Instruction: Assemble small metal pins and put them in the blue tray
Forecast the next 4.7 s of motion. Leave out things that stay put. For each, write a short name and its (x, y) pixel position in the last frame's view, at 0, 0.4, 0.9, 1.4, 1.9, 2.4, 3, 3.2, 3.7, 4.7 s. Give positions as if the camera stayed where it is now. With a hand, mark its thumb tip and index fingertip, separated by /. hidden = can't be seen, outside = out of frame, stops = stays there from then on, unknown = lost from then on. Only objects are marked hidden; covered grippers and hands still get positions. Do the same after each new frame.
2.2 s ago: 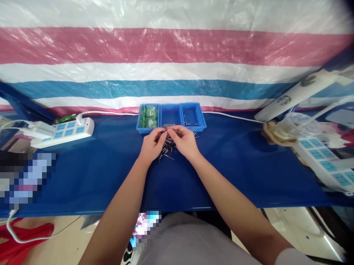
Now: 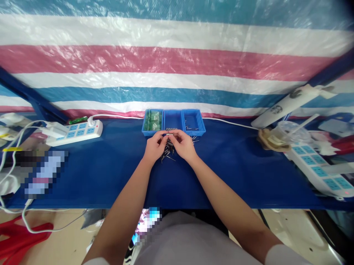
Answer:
small metal pin: (168, 134) (168, 135) (168, 135) (168, 135) (169, 135) (170, 135) (168, 134) (168, 136) (169, 134) (180, 122)
right hand: (169, 135)/(168, 133) (170, 137)/(167, 133) (171, 138)/(165, 133) (171, 138)/(166, 133) (172, 138)/(167, 132) (172, 138)/(167, 133) (171, 138)/(167, 132) (171, 138)/(167, 133) (172, 136)/(168, 132) (181, 123)/(178, 121)

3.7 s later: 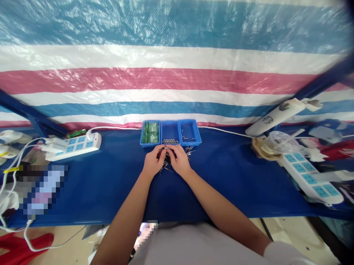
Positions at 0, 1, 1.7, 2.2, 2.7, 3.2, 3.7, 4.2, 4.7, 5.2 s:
small metal pin: (166, 147) (176, 135) (173, 138) hidden hidden hidden hidden hidden hidden hidden
left hand: (164, 151)/(164, 147) (163, 150)/(165, 148) (163, 150)/(165, 148) (162, 149)/(163, 147) (161, 149)/(163, 148) (167, 155)/(169, 152) (167, 156)/(165, 147) (170, 157)/(171, 150) (168, 157)/(171, 151) (168, 154)/(168, 151)
right hand: (169, 151)/(165, 146) (177, 136)/(175, 134) (176, 137)/(172, 139) (170, 153)/(166, 152) (168, 157)/(166, 154) (172, 158)/(170, 155) (165, 152)/(169, 146) (170, 155)/(174, 145) (171, 154)/(176, 142) (170, 153)/(171, 149)

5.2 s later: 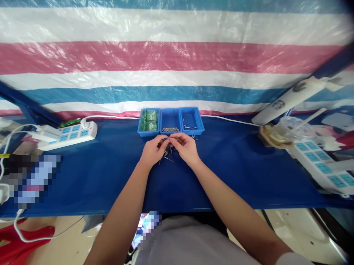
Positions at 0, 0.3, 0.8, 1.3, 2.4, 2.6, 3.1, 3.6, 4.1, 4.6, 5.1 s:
right hand: (170, 139)/(172, 136) (169, 140)/(169, 137) (170, 137)/(170, 137) (170, 137)/(169, 137) (176, 136)/(175, 153) (173, 132)/(172, 129) (169, 137)/(167, 134) stops

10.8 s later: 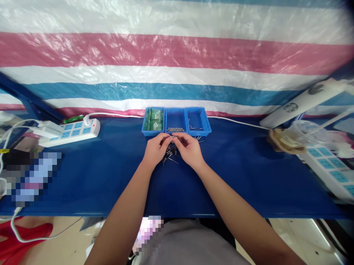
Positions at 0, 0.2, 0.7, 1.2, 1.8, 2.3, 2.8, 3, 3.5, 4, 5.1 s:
small metal pin: (172, 138) (173, 137) (172, 137) (174, 136) (174, 136) (190, 124) hidden hidden hidden hidden hidden
left hand: (171, 138)/(171, 139) (171, 139)/(171, 135) (171, 139)/(171, 138) (172, 140)/(172, 137) (172, 140)/(172, 136) (171, 138)/(172, 131) (170, 136)/(173, 132) (171, 136)/(173, 135) (171, 139)/(174, 138) stops
right hand: (173, 139)/(172, 135) (174, 138)/(172, 135) (174, 138)/(172, 135) (174, 138)/(171, 133) (174, 137)/(176, 134) (192, 125)/(192, 121) (186, 128)/(182, 124) (186, 129)/(181, 126) (186, 132)/(181, 130) (185, 136)/(183, 129) (190, 132)/(185, 126)

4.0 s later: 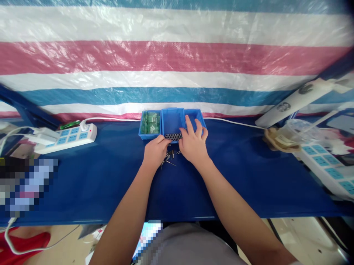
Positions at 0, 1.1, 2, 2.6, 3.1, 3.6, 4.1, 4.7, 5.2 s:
left hand: (167, 142)/(171, 141) (167, 142)/(171, 142) (168, 140)/(171, 138) (167, 139)/(171, 134) (162, 136)/(161, 131) stops

